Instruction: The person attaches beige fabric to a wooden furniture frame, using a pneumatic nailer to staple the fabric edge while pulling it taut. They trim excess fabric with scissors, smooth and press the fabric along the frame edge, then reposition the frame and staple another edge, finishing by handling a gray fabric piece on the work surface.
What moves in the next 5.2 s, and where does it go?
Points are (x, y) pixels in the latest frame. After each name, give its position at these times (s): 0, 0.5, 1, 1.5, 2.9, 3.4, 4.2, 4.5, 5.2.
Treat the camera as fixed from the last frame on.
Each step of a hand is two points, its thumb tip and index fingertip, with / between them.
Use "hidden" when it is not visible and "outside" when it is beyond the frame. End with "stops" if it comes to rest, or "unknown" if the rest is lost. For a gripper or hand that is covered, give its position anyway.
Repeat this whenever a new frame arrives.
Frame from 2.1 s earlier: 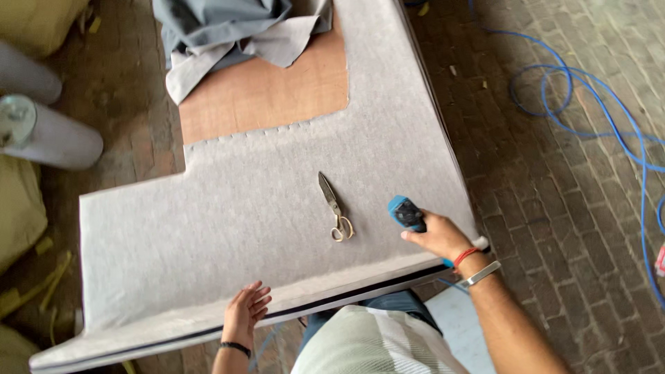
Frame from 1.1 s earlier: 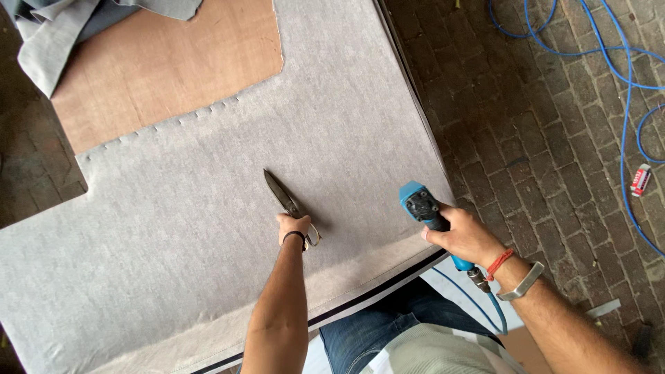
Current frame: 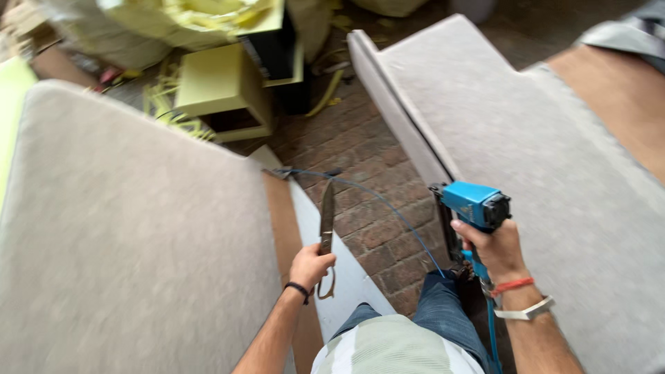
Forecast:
blue pneumatic nailer: (470, 218) (133, 198) (156, 15) outside outside outside outside outside outside
large metal scissors: (326, 241) (237, 264) (241, 219) (225, 164) (212, 54) (216, 34) (229, 27) (217, 39) (214, 11)
open yellow woven sack: (197, 19) (197, 19) (197, 19) (197, 19) (197, 19) (197, 19) (197, 19) (197, 19) outside
left hand: (334, 257)/(332, 259) (264, 275)/(267, 279) (266, 235)/(272, 238) (250, 186)/(256, 189) (235, 88)/(239, 93) (237, 65)/(238, 73) (245, 55)/(245, 62) (231, 67)/(232, 71) (235, 30)/(237, 32)
right hand: (455, 224)/(459, 222) (271, 218)/(238, 233) (259, 145)/(226, 132) (257, 50)/(248, 30) (264, 38)/(248, 35) (279, 40)/(275, 40) (282, 45)/(275, 37) (274, 39)/(270, 39) (285, 49)/(287, 45)

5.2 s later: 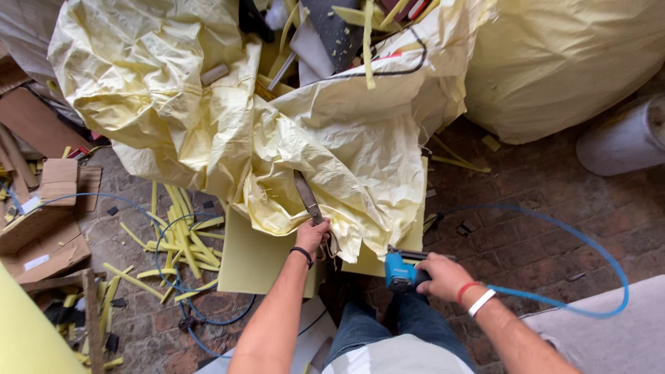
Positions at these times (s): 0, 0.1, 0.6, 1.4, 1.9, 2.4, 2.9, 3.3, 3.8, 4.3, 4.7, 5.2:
blue pneumatic nailer: (408, 272) (404, 272) (388, 239) (394, 224) (401, 219) (385, 243) (373, 251) (380, 252) (385, 270) (394, 257) (394, 257) hidden
large metal scissors: (315, 213) (313, 201) outside (238, 93) (310, 175) (377, 198) (370, 202) (373, 200) (382, 198) (382, 198) (382, 198) hidden
open yellow woven sack: (291, 130) (287, 120) (288, 71) (279, 84) (286, 90) stops
left hand: (332, 217)/(333, 214) (331, 202)/(331, 200) (261, 1)/outside (259, 97)/(256, 99) (310, 202)/(312, 203) (365, 212)/(363, 208) (352, 218)/(357, 201) (349, 225)/(354, 200) (392, 255)/(395, 237) (467, 301)/(472, 292) (522, 329)/(524, 324) (631, 345)/(630, 345)
right hand: (419, 290)/(417, 269) (415, 289)/(414, 268) (393, 262)/(389, 240) (402, 269)/(412, 254) (398, 258)/(413, 250) (370, 273)/(383, 258) (366, 263)/(365, 262) (375, 271)/(370, 261) (455, 311)/(462, 302) outside outside outside

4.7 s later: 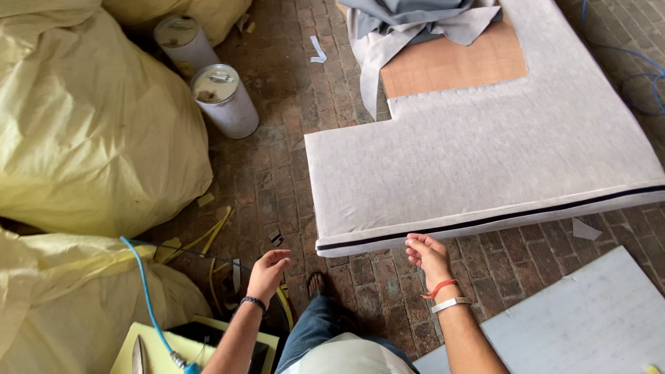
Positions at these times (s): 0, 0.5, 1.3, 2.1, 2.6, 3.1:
gray fabric piece: (416, 21) (416, 21) (416, 21) (416, 21) (416, 21) outside
left hand: (288, 259)/(290, 253) (314, 181)/(318, 178) (282, 110)/(287, 110) (280, 20)/(284, 22) (301, 6)/(305, 10) (307, 15)/(312, 20)
right hand: (413, 241)/(411, 238) (404, 200)/(402, 199) (355, 145)/(354, 144) (352, 82)/(353, 84) (390, 54)/(409, 66) (398, 47)/(404, 68)

